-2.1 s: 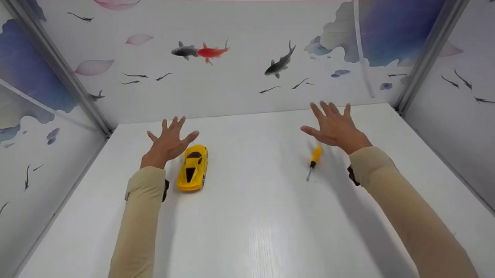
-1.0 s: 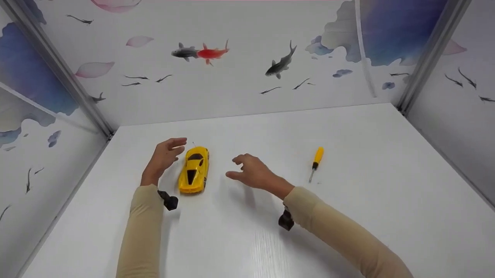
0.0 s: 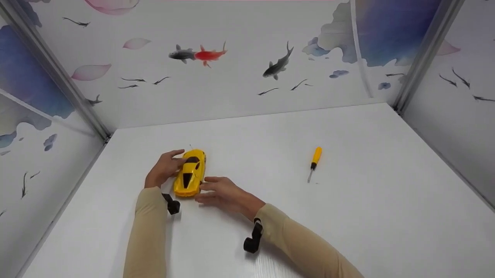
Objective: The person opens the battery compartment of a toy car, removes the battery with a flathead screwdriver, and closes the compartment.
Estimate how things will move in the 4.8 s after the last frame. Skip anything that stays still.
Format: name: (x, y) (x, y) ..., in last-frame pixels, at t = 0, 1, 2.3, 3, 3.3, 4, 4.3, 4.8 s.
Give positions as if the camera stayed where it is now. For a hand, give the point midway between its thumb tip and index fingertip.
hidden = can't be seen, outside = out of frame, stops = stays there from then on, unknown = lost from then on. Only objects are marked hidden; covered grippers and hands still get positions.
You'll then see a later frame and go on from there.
yellow toy car: (190, 173) (196, 173) (224, 157) (235, 153) (241, 153) (251, 154) (254, 156) (261, 158)
left hand: (191, 156) (189, 159) (204, 146) (208, 147) (213, 149) (225, 153) (229, 155) (236, 156)
right hand: (207, 183) (213, 181) (249, 161) (268, 148) (273, 144) (283, 141) (285, 144) (292, 147)

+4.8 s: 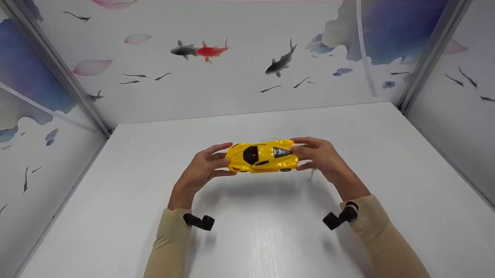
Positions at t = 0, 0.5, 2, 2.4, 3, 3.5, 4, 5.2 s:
left hand: (237, 154) (236, 153) (243, 164) (243, 162) (243, 165) (245, 159) (244, 156) (236, 149)

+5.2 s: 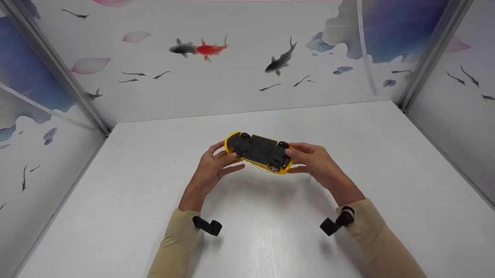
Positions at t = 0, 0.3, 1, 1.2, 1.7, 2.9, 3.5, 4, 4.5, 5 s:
yellow toy car: (259, 152) (257, 155) (256, 163) (256, 178) (260, 181) (267, 171) stops
black battery cover: (260, 150) (258, 153) (256, 162) (255, 177) (258, 180) (267, 170) stops
left hand: (235, 148) (238, 149) (244, 152) (252, 158) (256, 162) (261, 166) stops
right hand: (287, 150) (282, 155) (273, 160) (273, 163) (274, 158) (282, 151) (287, 149) (278, 159) (277, 165) (279, 163)

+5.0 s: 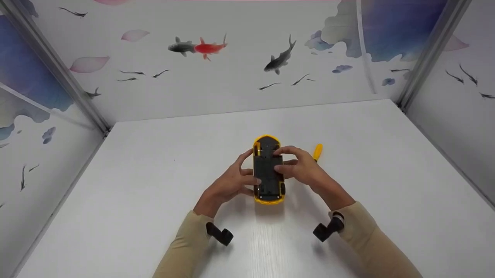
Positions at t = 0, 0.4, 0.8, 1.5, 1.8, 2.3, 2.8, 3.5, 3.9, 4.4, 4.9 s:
black battery cover: (268, 167) (269, 166) (269, 165) (282, 151) (294, 146) (312, 148) (322, 155) (333, 169) stops
right hand: (278, 162) (281, 159) (282, 159) (295, 144) (308, 138) (325, 140) (331, 146) (342, 159) (345, 161) (330, 150) (294, 161)

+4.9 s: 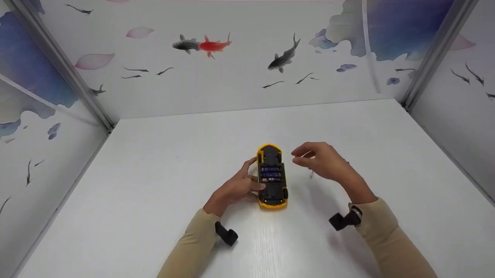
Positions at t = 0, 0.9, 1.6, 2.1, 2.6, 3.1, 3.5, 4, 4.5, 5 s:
yellow-handled screwdriver: (312, 174) (312, 174) (312, 174) (314, 159) (315, 158) (311, 153) (306, 150) (304, 150) (298, 149) (296, 149)
right hand: (297, 159) (302, 156) (319, 143) (322, 147) (324, 145) (318, 138) (314, 133) (317, 132) (311, 135) (309, 139)

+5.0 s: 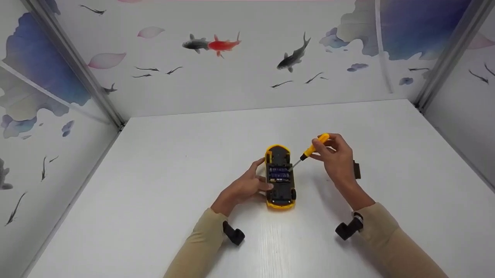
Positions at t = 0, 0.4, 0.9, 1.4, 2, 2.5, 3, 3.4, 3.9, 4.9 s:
yellow-handled screwdriver: (309, 151) (309, 151) (309, 153) (307, 153) (305, 155) (313, 155) (312, 156) (311, 154) (305, 156) (314, 160)
right hand: (318, 139) (318, 141) (318, 144) (314, 148) (309, 153) (322, 149) (323, 149) (318, 146) (308, 153) (323, 152)

